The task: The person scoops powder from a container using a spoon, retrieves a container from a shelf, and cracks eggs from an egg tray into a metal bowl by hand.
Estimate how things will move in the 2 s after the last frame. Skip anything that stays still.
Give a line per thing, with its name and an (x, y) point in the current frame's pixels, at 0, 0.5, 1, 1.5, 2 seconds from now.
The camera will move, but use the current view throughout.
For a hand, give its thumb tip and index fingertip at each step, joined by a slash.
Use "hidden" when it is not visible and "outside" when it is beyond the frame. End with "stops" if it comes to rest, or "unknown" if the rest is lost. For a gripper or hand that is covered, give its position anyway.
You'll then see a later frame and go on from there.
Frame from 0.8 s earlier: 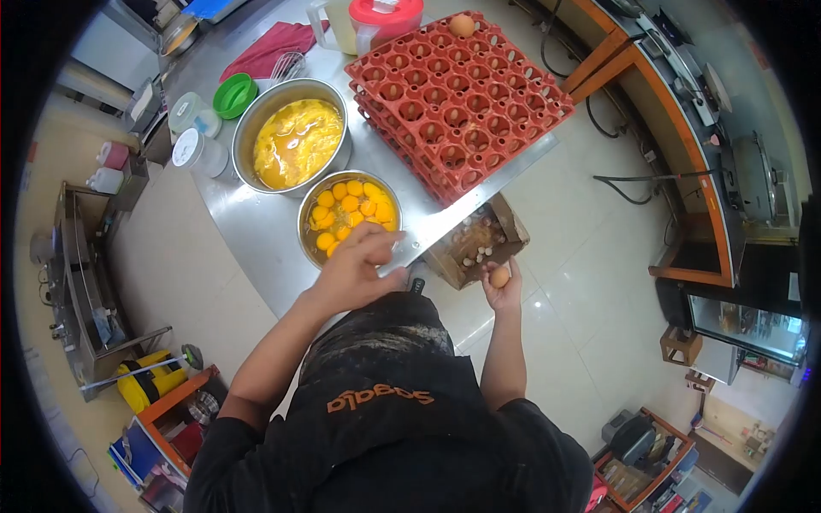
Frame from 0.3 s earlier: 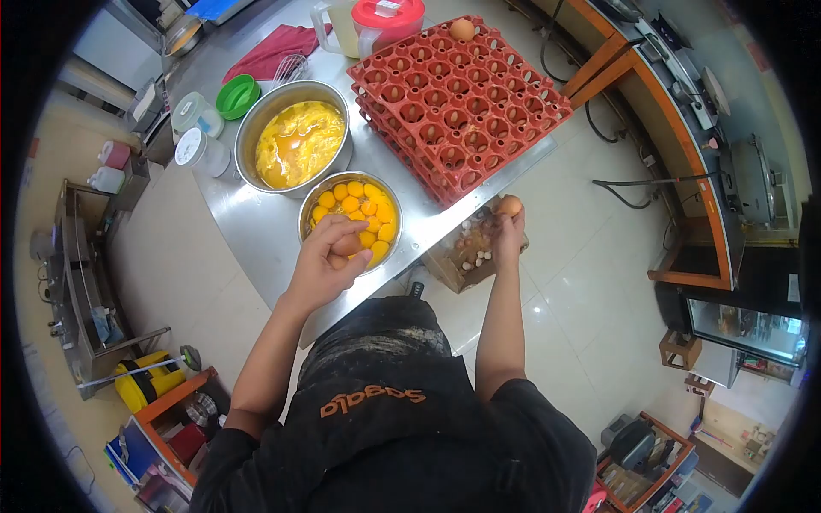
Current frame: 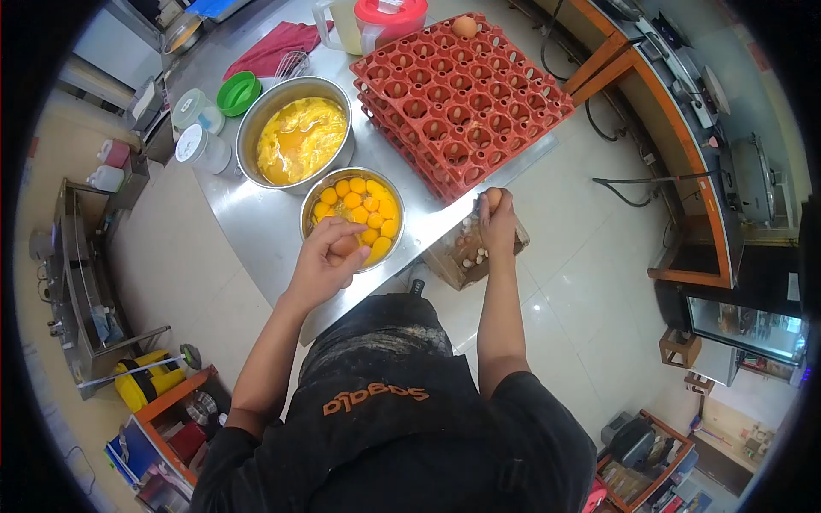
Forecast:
brown egg: (494, 199) (380, 231) (352, 219) (343, 219) (339, 211)
left hand: (363, 255)/(363, 233) (372, 251)/(369, 214) (350, 239)/(342, 211) (342, 236)/(333, 214) (323, 232)/(315, 204)
right hand: (486, 196)/(500, 190) (383, 211)/(372, 237) (347, 195)/(346, 221) (335, 200)/(342, 226) (342, 224)/(355, 188)

